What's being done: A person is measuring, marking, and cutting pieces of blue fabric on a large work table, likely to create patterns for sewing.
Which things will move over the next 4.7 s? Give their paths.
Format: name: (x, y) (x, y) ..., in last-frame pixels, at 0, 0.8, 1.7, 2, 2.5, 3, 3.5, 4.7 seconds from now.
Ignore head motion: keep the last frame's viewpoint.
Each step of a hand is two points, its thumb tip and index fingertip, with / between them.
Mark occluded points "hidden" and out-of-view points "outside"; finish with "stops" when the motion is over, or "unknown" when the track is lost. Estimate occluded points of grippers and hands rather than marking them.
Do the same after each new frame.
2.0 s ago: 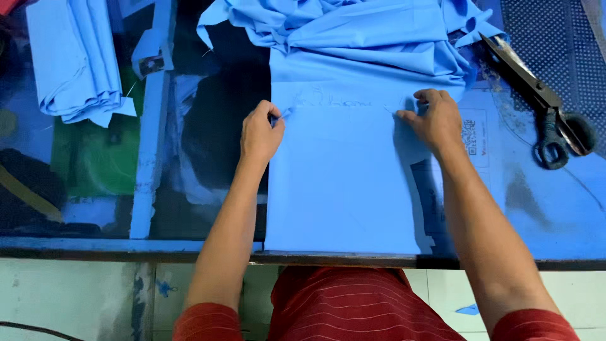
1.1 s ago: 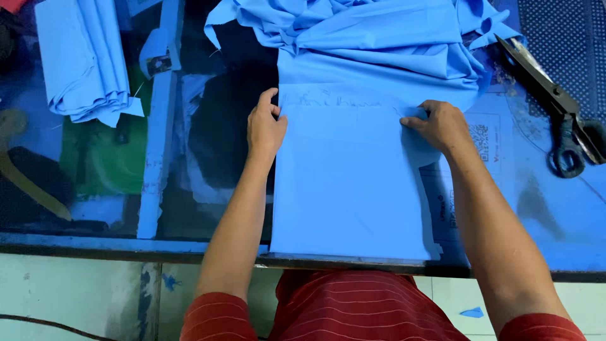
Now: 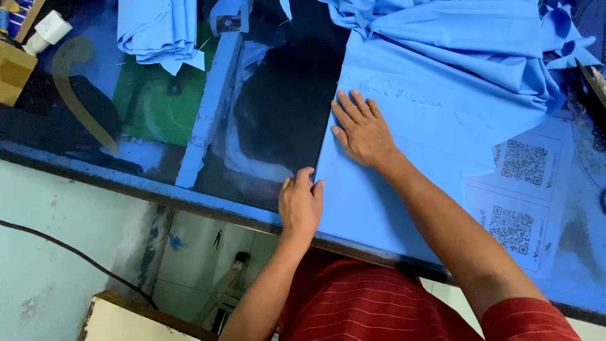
large blue fabric sheet: (417, 106) (419, 107) (419, 107) (420, 109) (421, 103) (420, 99) (430, 103) (424, 106)
left hand: (321, 183)/(312, 172) (318, 186)/(309, 176) (396, 100)/(400, 84) (420, 116)/(421, 95) (484, 146)/(486, 128) (498, 124)/(502, 122) (419, 98)/(410, 72) (324, 133)/(318, 126)
right hand: (334, 128)/(332, 105) (337, 117)/(343, 91) (423, 105)/(427, 92) (494, 126)/(509, 122) (513, 130)/(506, 131) (489, 127)/(488, 122) (545, 105)/(546, 93) (498, 180)/(496, 178)

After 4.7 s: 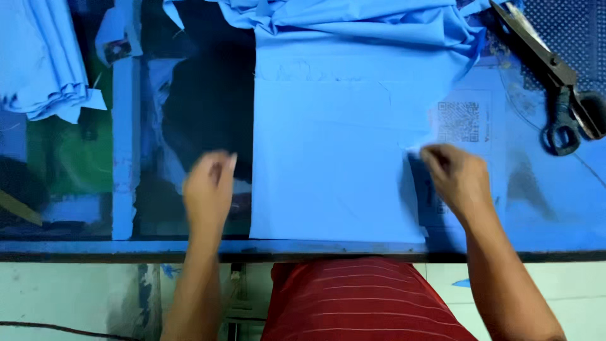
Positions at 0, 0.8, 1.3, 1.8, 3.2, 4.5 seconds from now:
large blue fabric sheet: (343, 87) (341, 101) (342, 105) (343, 105) (345, 81) (340, 74)
left hand: (234, 154)/(227, 147) (260, 238)/(256, 234) (261, 241)/(257, 237) (268, 245)/(264, 241) (262, 117)/(261, 109) (253, 172)/(245, 173)
right hand: (428, 149)/(427, 146) (410, 229)/(423, 225) (417, 237)/(424, 241) (411, 245)/(416, 242) (365, 140)/(364, 133) (306, 106)/(309, 78)

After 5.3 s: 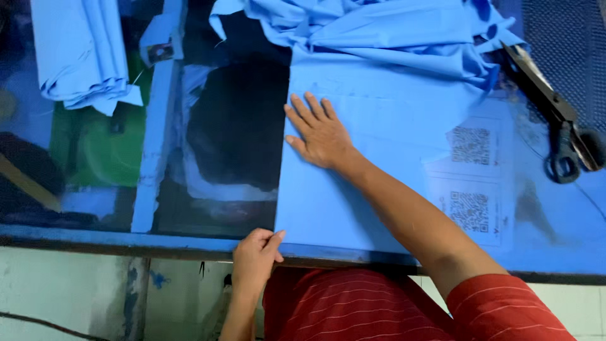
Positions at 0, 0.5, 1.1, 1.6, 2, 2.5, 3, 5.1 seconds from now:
long clear ruler: hidden outside outside (499, 107) (401, 129) (303, 151) (301, 160) (301, 160)
left hand: (282, 231)/(279, 243) (351, 129)/(343, 98) (359, 130)/(345, 100) (409, 185)/(402, 178) (388, 186)/(380, 181) (355, 189)/(342, 174) (324, 145)/(324, 130) (357, 100)/(353, 70)
right hand: (289, 139)/(288, 106) (365, 130)/(383, 103) (412, 137)/(443, 106) unknown

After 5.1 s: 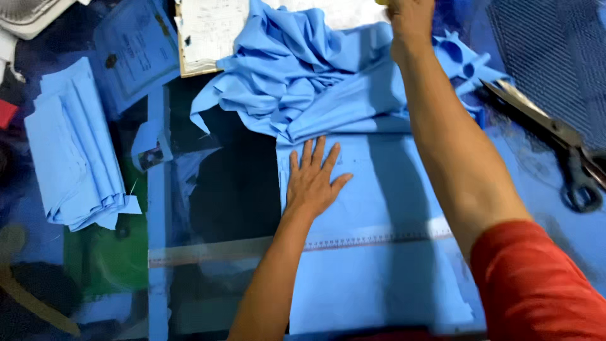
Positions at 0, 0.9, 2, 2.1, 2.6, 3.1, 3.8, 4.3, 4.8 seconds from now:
long clear ruler: (303, 243) (303, 243) (303, 243) (303, 243) (303, 243) (300, 247) (253, 242) (258, 230) (267, 231)
yellow tailor's chalk: (383, 3) (422, 318) outside outside outside (404, 340) (376, 317) (380, 306) (382, 246)
left hand: (348, 174)/(337, 143) (286, 302)/(287, 294) outside/(381, 333) outside/(398, 329) (326, 286)/(331, 280) (300, 255)/(298, 247) (278, 241)/(281, 228) (280, 236)/(283, 217) (276, 236)/(276, 216)
right hand: (382, 3)/outside (421, 316)/(416, 307) outside outside outside (404, 340)/(403, 332) (372, 320)/(373, 316) (376, 307)/(378, 303) (379, 250)/(390, 236)

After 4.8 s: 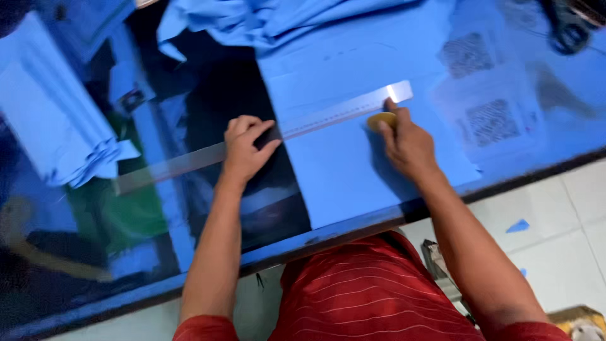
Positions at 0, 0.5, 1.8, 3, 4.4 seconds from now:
long clear ruler: (267, 135) (265, 137) (259, 141) (263, 141) (283, 210)
yellow tailor's chalk: (382, 121) (381, 123) (425, 92) (386, 115) (399, 188)
left hand: (277, 141)/(272, 119) (278, 142)/(271, 127) (384, 119)/(401, 101) (274, 144)/(266, 128) (298, 212)/(294, 197)
right hand: (379, 124)/(388, 111) (380, 124)/(390, 120) (422, 90)/(424, 94) (388, 117)/(393, 106) (398, 188)/(400, 184)

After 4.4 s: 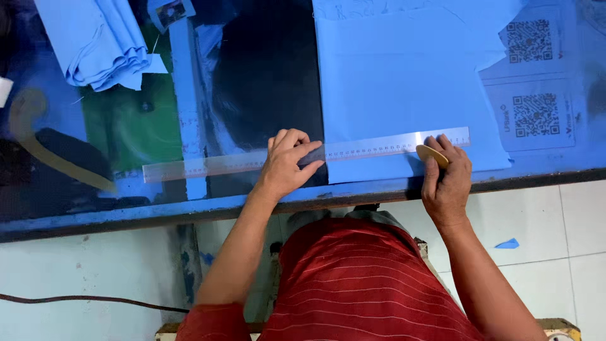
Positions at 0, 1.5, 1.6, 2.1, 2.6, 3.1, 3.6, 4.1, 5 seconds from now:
long clear ruler: (309, 154) (314, 156) (314, 157) (311, 159) (553, 127) (479, 166) (482, 158) (476, 151) (473, 141)
yellow tailor's chalk: (433, 156) (518, 174) (540, 191) (517, 211) (549, 192) (498, 218) (494, 214) (500, 207) (478, 120)
left hand: (321, 162)/(320, 146) (396, 146)/(409, 130) (350, 151)/(348, 135) (342, 160)/(338, 143) (521, 47)/(498, 42) (451, 112)/(456, 82) (461, 127)/(462, 78) (460, 129)/(463, 78) (469, 128)/(461, 79)
right hand: (433, 155)/(434, 153) (509, 180)/(518, 185) (533, 195)/(537, 200) (516, 216)/(514, 214) (551, 204)/(541, 195) (500, 223)/(491, 217) (498, 220)/(488, 214) (504, 210)/(493, 207) (477, 123)/(486, 132)

